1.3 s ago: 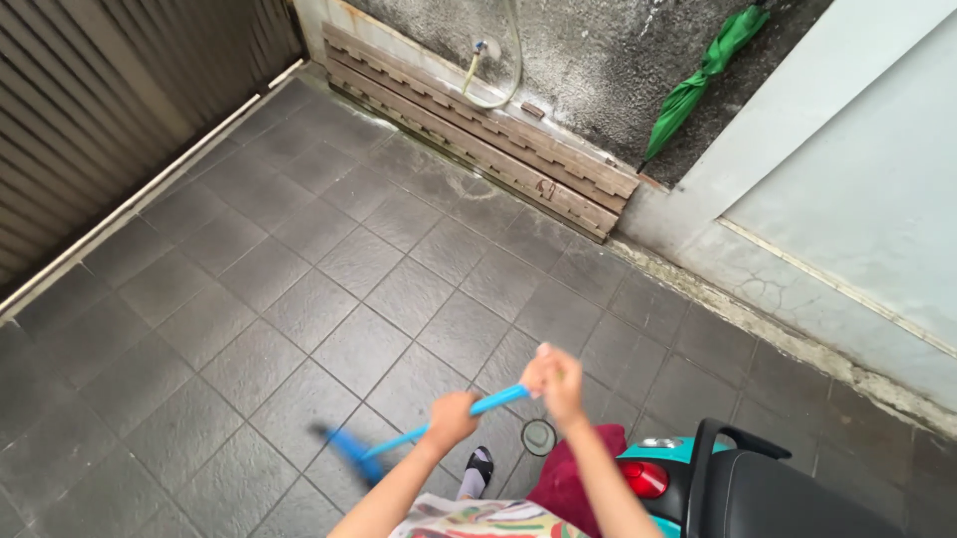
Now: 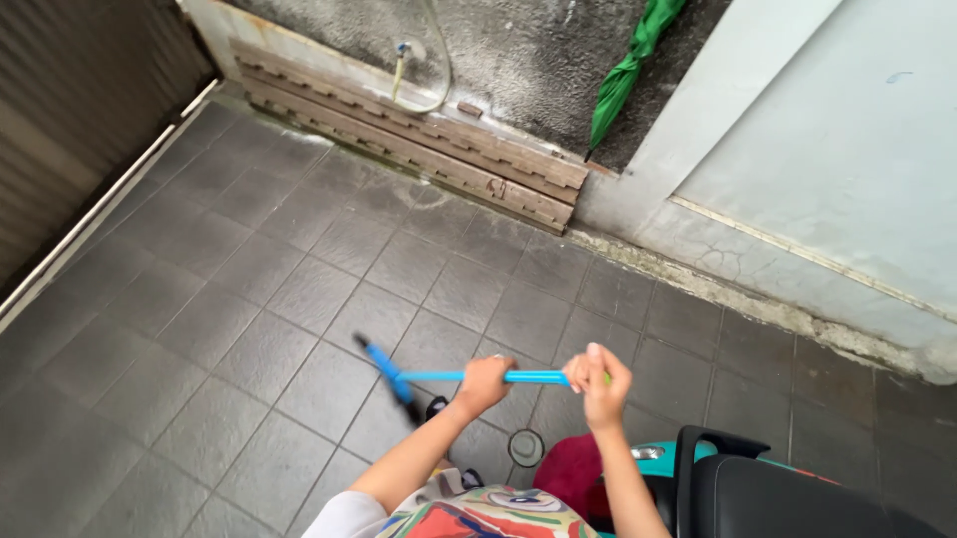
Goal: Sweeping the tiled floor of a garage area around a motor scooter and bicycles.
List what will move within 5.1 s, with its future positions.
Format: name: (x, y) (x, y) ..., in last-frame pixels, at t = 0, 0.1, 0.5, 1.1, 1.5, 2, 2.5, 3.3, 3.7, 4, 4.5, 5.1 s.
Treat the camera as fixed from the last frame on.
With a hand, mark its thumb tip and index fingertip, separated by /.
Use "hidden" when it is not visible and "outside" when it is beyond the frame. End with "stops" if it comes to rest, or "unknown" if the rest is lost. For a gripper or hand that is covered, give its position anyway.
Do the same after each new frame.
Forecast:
blue broom with black bristles: (446, 377) (467, 349) (417, 388) (420, 354) (474, 298) (392, 372) (490, 272) (459, 299) (512, 262) (475, 298) (417, 339) (455, 289)
left hand: (509, 373)/(514, 368) (522, 365)/(526, 359) (465, 384)/(469, 377) (482, 363)/(487, 354) (505, 325)/(508, 317) (469, 352)/(461, 351) (523, 299)/(525, 291) (519, 295)/(512, 295) (532, 295)/(527, 292) (512, 316)/(512, 303) (472, 328)/(469, 327) (498, 292)/(499, 283)
right hand: (595, 345)/(588, 375) (590, 353)/(583, 378) (491, 351)/(492, 376) (504, 327)/(506, 354) (495, 308)/(495, 329) (506, 284)/(504, 309) (524, 262)/(517, 279) (583, 222)/(575, 251) (520, 268)/(527, 288) (514, 273)/(518, 300) (508, 267)/(510, 295) (505, 245)/(507, 272)

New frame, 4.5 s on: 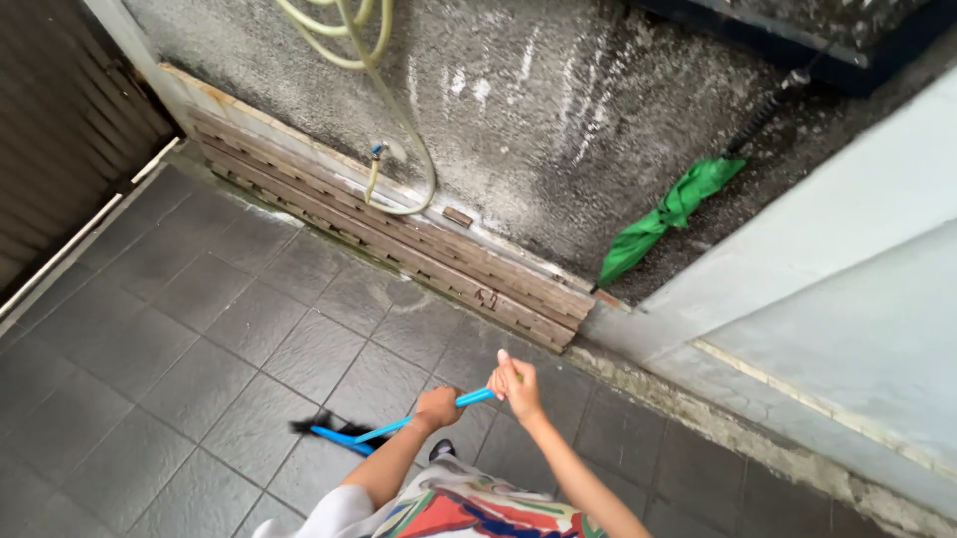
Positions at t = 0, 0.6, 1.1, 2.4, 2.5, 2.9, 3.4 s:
blue broom with black bristles: (401, 426) (447, 365) (365, 437) (317, 466) (325, 445) (364, 382) (196, 432)
left hand: (465, 404)/(462, 400) (496, 362)/(497, 350) (428, 406)/(425, 404) (384, 425)/(380, 421) (398, 406)/(394, 406) (425, 376)/(426, 367) (283, 400)/(278, 394)
right hand: (507, 351)/(509, 384) (505, 326)/(506, 355) (485, 334)/(478, 365) (442, 345)/(433, 376) (454, 343)/(443, 375) (416, 348)/(421, 379) (240, 348)/(247, 381)

